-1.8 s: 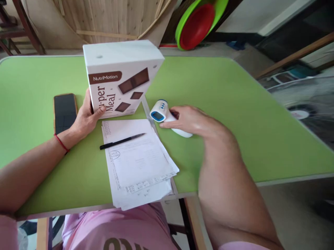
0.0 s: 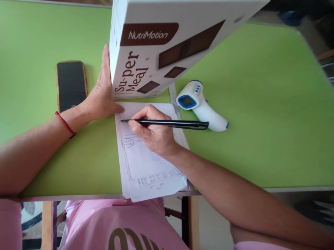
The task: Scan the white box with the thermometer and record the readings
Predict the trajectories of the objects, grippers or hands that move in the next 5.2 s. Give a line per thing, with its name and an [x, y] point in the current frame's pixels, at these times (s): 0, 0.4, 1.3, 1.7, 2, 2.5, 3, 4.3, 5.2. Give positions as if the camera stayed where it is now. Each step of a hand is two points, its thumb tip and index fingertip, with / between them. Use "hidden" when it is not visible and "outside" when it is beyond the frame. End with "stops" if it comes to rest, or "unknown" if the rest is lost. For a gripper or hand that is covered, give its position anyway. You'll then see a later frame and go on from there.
black pen: [166, 123] [166, 123] [167, 122] [168, 122] [169, 122] [169, 122] [171, 121] [170, 122] [153, 127]
left hand: [124, 105]/[110, 44] [120, 109]/[110, 40] [120, 110]/[109, 40] [120, 110]/[109, 38] [120, 110]/[110, 38] [120, 110]/[109, 39] [119, 110]/[111, 39] [121, 107]/[110, 40] [120, 110]/[115, 55]
right hand: [126, 119]/[136, 124] [128, 120]/[137, 126] [129, 120]/[137, 125] [130, 119]/[138, 124] [131, 119]/[138, 123] [131, 119]/[139, 124] [132, 117]/[141, 123] [132, 118]/[140, 123] [164, 117]/[154, 123]

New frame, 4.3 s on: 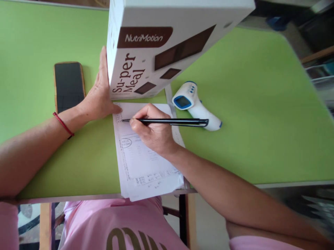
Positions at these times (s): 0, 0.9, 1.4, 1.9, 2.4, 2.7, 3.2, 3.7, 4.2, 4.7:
white NutriMotion Super Meal box: [165, 47] [165, 47] [160, 36] [161, 31] [165, 10] [174, 23] [176, 26] [189, 17] outside [149, 28]
white and blue infrared thermometer: [196, 106] [196, 106] [202, 98] [197, 97] hidden hidden hidden hidden [265, 79] [225, 83]
black pen: [166, 122] [151, 127] [142, 129] stops
left hand: [119, 108]/[107, 42] [118, 111]/[113, 57] [125, 95]/[112, 55] [130, 86]/[114, 64] [128, 71]/[116, 71] [132, 78]/[119, 72] [140, 89]/[126, 76] [145, 88]/[132, 78] [129, 67]/[116, 58] [122, 84]/[102, 60]
right hand: [130, 119]/[137, 123] [161, 117]/[151, 123] [175, 105]/[174, 96] [177, 106]/[192, 107] [164, 123]/[155, 112] [155, 119]/[146, 112] [149, 116]/[146, 118] [149, 114]/[150, 123] [169, 106]/[181, 107] [179, 98]/[197, 96]

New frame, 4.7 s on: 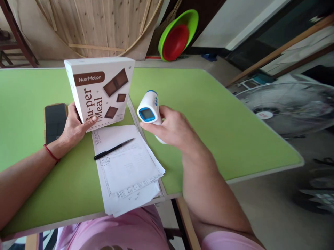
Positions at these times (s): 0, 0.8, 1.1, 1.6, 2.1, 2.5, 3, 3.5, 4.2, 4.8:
white NutriMotion Super Meal box: [100, 94] [109, 94] [113, 95] stops
white and blue infrared thermometer: [153, 116] [152, 129] [149, 132] stops
black pen: [114, 148] [114, 148] [115, 151] [132, 140] [127, 146] [127, 147] [128, 146] [129, 146] [130, 146] [133, 143]
left hand: [97, 119]/[84, 104] [105, 133]/[88, 101] [105, 134]/[89, 100] [107, 135]/[89, 95] [106, 135]/[91, 97] [107, 134]/[90, 97] [106, 135]/[88, 97] [104, 133]/[84, 93] [102, 134]/[87, 96] [102, 134]/[86, 96]
right hand: [140, 123]/[151, 121] [147, 136]/[156, 133] [128, 146]/[123, 145] [111, 145]/[115, 144] [104, 146]/[112, 149] [102, 147]/[111, 150] [105, 148]/[112, 151] [106, 147]/[112, 150] [108, 146]/[113, 150] [108, 144]/[115, 148]

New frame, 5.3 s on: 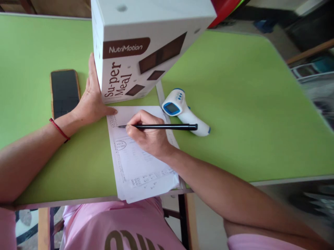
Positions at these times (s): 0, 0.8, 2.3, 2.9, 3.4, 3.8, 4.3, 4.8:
white NutriMotion Super Meal box: [145, 51] [145, 51] [137, 49] [136, 44] [145, 46] [147, 58] stops
white and blue infrared thermometer: [185, 113] [185, 113] [179, 110] [183, 99] [170, 124] [163, 119] [159, 118] [158, 119]
black pen: [158, 126] [155, 127] [131, 137] stops
left hand: [116, 114]/[97, 54] [116, 115]/[100, 58] [116, 96]/[103, 69] [116, 89]/[101, 66] [123, 86]/[114, 82] [122, 89]/[112, 85] stops
right hand: [124, 125]/[133, 130] [123, 125]/[131, 130] [170, 113]/[174, 103] [174, 108]/[183, 105] [153, 132]/[141, 123] [143, 119]/[141, 116] [140, 117]/[136, 121] [137, 118]/[137, 126]

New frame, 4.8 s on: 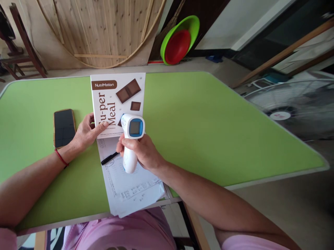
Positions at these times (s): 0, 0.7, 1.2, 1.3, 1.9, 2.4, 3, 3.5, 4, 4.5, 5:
white NutriMotion Super Meal box: [118, 105] [118, 105] [118, 105] [118, 105] [115, 101] [112, 100] [108, 99] [111, 101] [114, 101] stops
white and blue infrared thermometer: [131, 140] [131, 140] [131, 140] [131, 140] [131, 140] [135, 133] [160, 126] [158, 130] [150, 136] stops
black pen: [114, 156] [114, 156] [114, 156] [114, 156] [114, 156] [114, 156] [114, 156] [114, 156] [116, 155] [126, 148] [123, 149]
left hand: [108, 123]/[103, 118] [108, 123]/[103, 119] [110, 122]/[102, 119] [110, 121]/[102, 119] [106, 122]/[98, 112] [103, 120]/[94, 109] [105, 128]/[92, 109] [108, 131]/[96, 108] [109, 136]/[94, 104] [109, 138]/[95, 104] [108, 137]/[92, 102]
right hand: [117, 141]/[120, 146] [117, 141]/[119, 143] [117, 142]/[119, 141] [117, 143]/[119, 142] [117, 146]/[125, 144] [120, 138]/[125, 137] [152, 132]/[160, 132] [151, 135]/[161, 136] [130, 146]/[125, 149] [115, 149]/[117, 147] [109, 150]/[113, 152]

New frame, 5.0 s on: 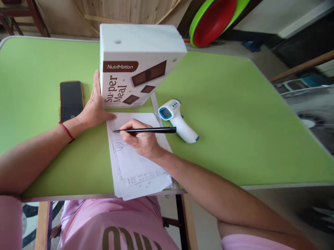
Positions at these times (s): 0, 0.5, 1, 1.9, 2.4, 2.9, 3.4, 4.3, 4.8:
white NutriMotion Super Meal box: [138, 68] [138, 68] [138, 68] [138, 68] [138, 68] [138, 68] [138, 68] [134, 66] [132, 65]
black pen: [145, 131] [144, 131] [146, 129] [147, 131] [152, 128] [151, 128] [149, 128] [156, 129] [148, 140]
right hand: [118, 132]/[122, 134] [118, 133]/[121, 135] [119, 132]/[122, 134] [120, 132]/[123, 134] [120, 130]/[126, 134] [121, 132]/[127, 134] [119, 131]/[125, 134] [131, 124]/[127, 119] [125, 130]/[127, 120]

